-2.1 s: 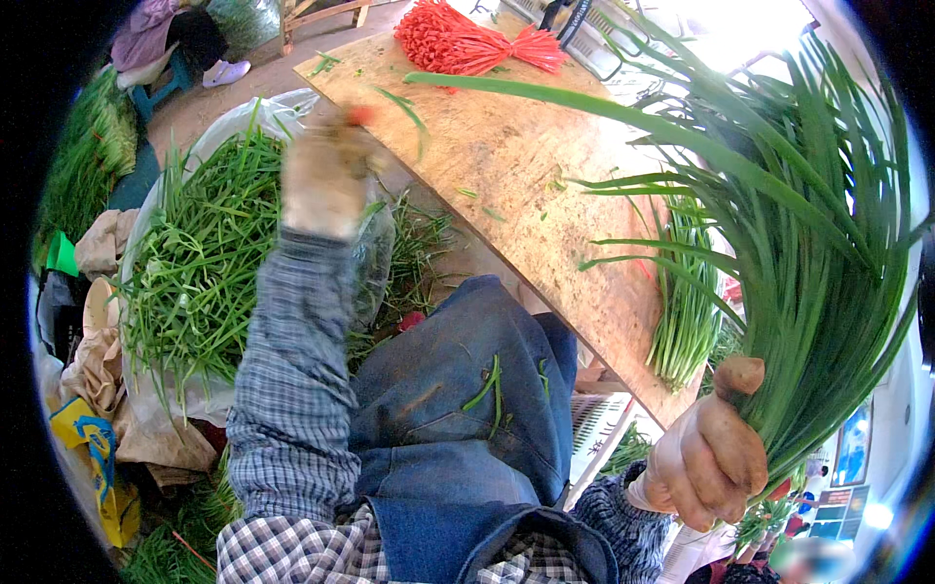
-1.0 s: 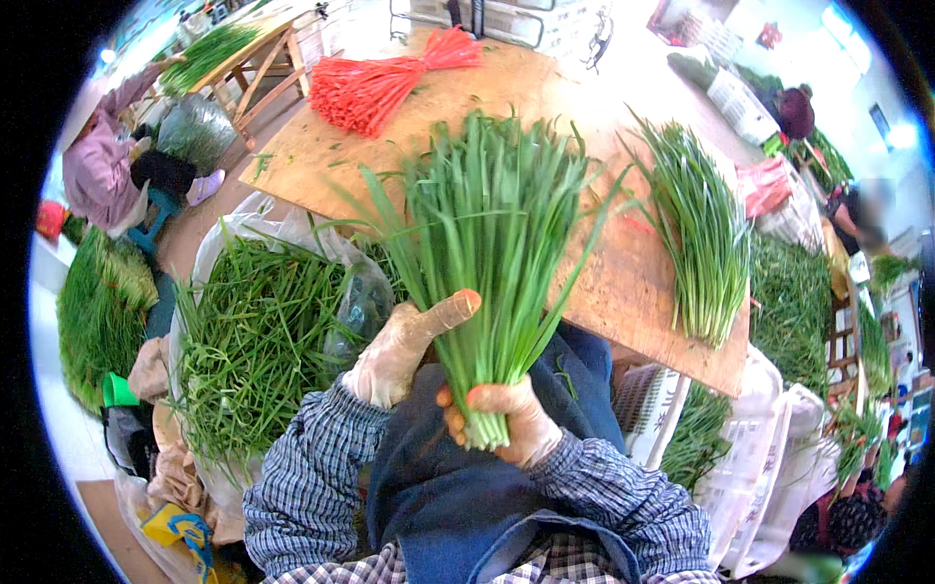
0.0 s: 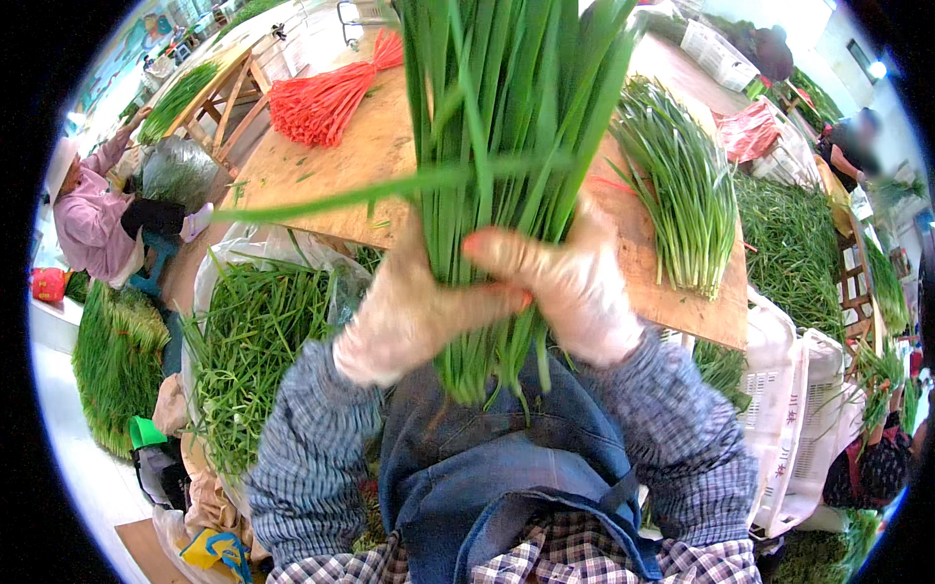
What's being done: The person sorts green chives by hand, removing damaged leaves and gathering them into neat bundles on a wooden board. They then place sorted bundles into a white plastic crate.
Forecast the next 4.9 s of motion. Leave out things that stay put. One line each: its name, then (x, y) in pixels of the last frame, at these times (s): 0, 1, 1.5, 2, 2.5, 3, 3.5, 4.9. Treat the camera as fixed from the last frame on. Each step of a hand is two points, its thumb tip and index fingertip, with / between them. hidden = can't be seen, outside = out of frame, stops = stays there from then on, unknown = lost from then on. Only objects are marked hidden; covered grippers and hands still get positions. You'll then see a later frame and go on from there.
bunch of trimmed green chives: (500, 161) (700, 168) (677, 195) (673, 193) (663, 188) stops
left hand: (532, 301)/(484, 198) (731, 125)/(714, 139) (678, 162)/(627, 150) (664, 163)/(666, 156) (632, 246)/(621, 249) (617, 247)/(605, 248) (390, 317)/(387, 297) (598, 211)/(602, 194)
right hand: (470, 242)/(498, 166) (716, 119)/(700, 123) (681, 162)/(712, 160) (658, 183)/(678, 126) (665, 198)/(670, 139) (657, 197)/(661, 140) (623, 195)/(631, 145) (620, 192)/(624, 152)

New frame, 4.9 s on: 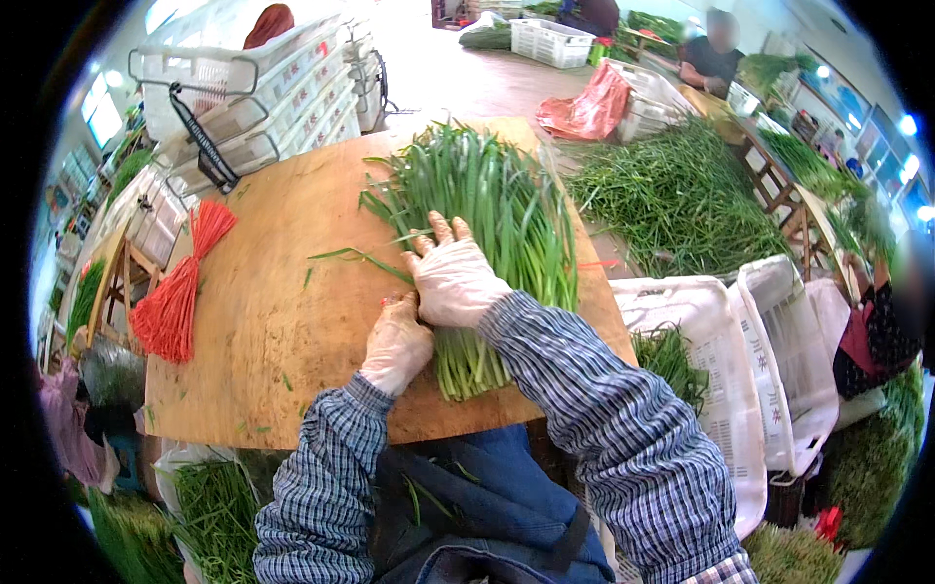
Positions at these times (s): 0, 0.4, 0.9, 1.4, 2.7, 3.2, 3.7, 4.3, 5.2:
bunch of leafy green chives: hidden hidden (631, 421) (633, 407) (685, 355) (265, 488) (288, 477) (169, 256) (201, 231)
left hand: (416, 323)/(418, 299) (381, 314)/(399, 297) (333, 301)/(346, 285) (344, 311)/(347, 289) (394, 471)/(386, 405) (239, 501)/(266, 483) (301, 509)/(296, 472) (147, 314)/(129, 241) (176, 216)/(168, 171)
right hand: (421, 299)/(413, 251) (664, 251)/(666, 212) (648, 466)/(660, 464) (587, 443)/(635, 453) (664, 461)/(637, 397) (309, 567)/(290, 543) (318, 465)/(317, 453) (87, 281)/(107, 244) (102, 230)/(118, 202)

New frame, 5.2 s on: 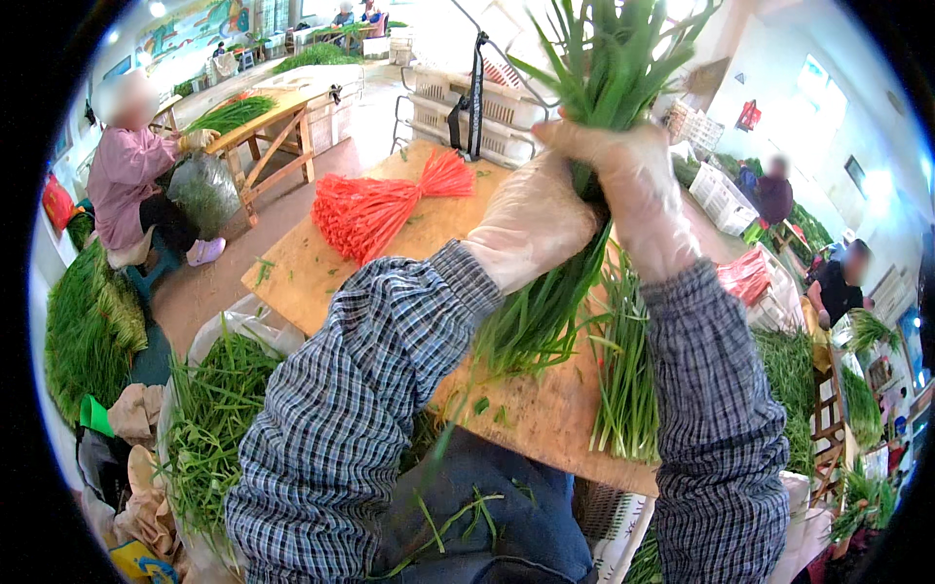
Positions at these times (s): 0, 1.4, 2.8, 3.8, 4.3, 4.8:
bunch of leafy green chives: (577, 219) (477, 191) (459, 186) (389, 212) (424, 213) (418, 203)
left hand: (617, 208)/(619, 165) (444, 321)/(409, 282) (312, 375)/(316, 343) (288, 417)/(289, 393) (268, 427)/(249, 380) (308, 336)/(299, 307)
right hand: (559, 134)/(559, 125) (546, 15)/(545, 13) (559, 35)/(557, 8) outside outside outside

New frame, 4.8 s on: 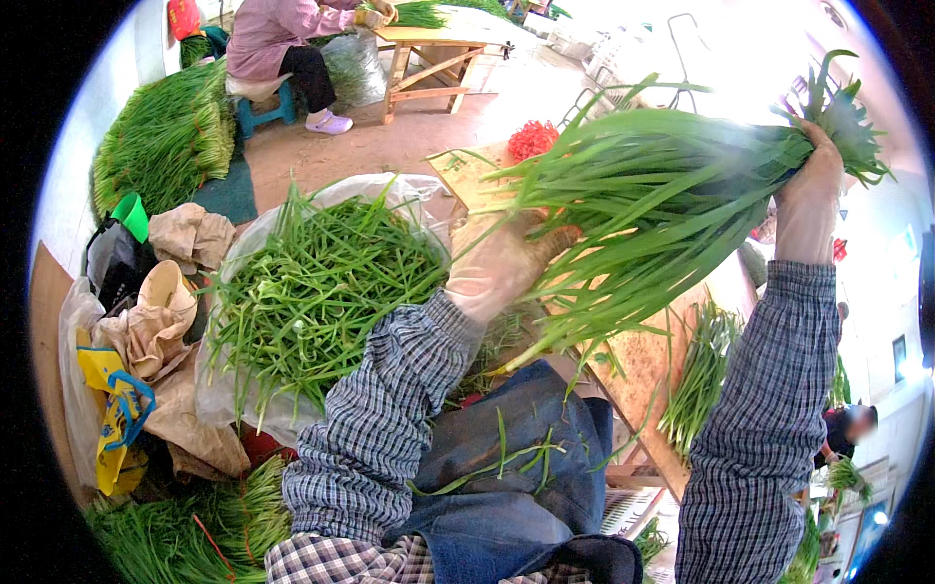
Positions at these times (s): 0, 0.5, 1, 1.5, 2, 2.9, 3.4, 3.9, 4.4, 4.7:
bunch of leafy green chives: (672, 197) (669, 206) (692, 221) (689, 246) (671, 268) (678, 236) (674, 246) (666, 253) (680, 233) (651, 218)
left hand: (577, 235)/(544, 210) (578, 224)/(560, 199) (346, 255)/(340, 253) (583, 314)/(591, 223) (515, 306)/(522, 284) (607, 320)/(621, 301) (587, 333)/(588, 312) (571, 300)/(581, 291) (318, 280)/(318, 275) (557, 285)/(564, 263)
right hand: (803, 122)/(786, 109) (801, 118)/(789, 110) (847, 161)/(833, 146) (815, 137)/(810, 141) (809, 189)/(794, 177) (824, 203)/(810, 185) (817, 208)/(802, 189) (810, 199)/(793, 182) (822, 177)/(822, 161) (830, 163)/(823, 148)

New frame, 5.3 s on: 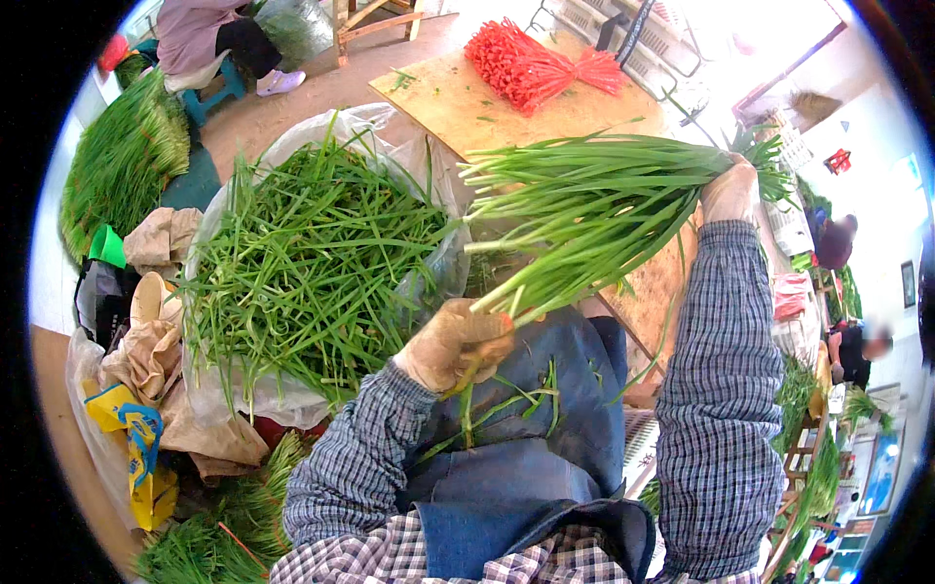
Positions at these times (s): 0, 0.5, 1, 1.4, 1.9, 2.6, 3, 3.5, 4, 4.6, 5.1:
bunch of leafy green chives: (614, 201) (622, 207) (625, 212) (613, 208) (629, 211) (609, 208) (602, 212) (602, 213) (611, 219) (617, 235) (646, 286)
left hand: (505, 319)/(518, 322) (295, 276)/(280, 247) (558, 275)/(556, 267) (475, 279)/(491, 275) (523, 313)/(515, 294) (541, 286)/(539, 270) (460, 291)/(458, 295) (513, 312)/(507, 292) (337, 304)/(333, 296) (551, 303)/(551, 289) (501, 298)/(506, 286)
right hand: (727, 150)/(720, 145) (718, 191)/(732, 177) (720, 195)/(731, 181) (726, 180)/(723, 172) (728, 196)/(735, 189) (713, 199)/(719, 187) (705, 206)/(712, 201) (707, 213)/(712, 208) (708, 216)/(716, 204) (727, 210)/(720, 200) (766, 205)/(758, 195)

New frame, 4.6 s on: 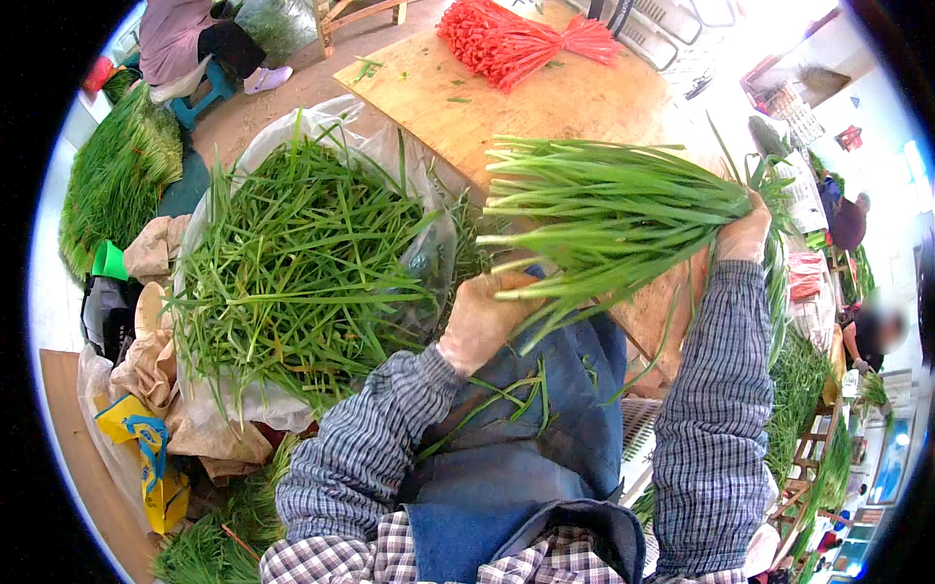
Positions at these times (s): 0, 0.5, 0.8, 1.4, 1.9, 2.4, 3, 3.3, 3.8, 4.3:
bunch of leafy green chives: (621, 216) (649, 278) (655, 280) (660, 291) (662, 276) (662, 262) (661, 260) (653, 268) (655, 281) (668, 302)
left hand: (537, 300)/(539, 284) (464, 308)/(468, 295) (491, 318)/(488, 312) (539, 302)/(543, 276) (323, 284)/(339, 290) (521, 324)/(501, 297) (535, 274)/(539, 258) (489, 306)/(504, 286) (446, 312)/(449, 291) (463, 350)/(471, 347)
right hand: (743, 189)/(735, 178) (787, 187)/(778, 176) (803, 192)/(792, 177) (817, 210)/(808, 193) (797, 206)/(790, 196) (794, 198)/(786, 186) (802, 192)/(793, 188) (797, 198)/(789, 195) (808, 210)/(801, 201) (827, 244)/(821, 219)

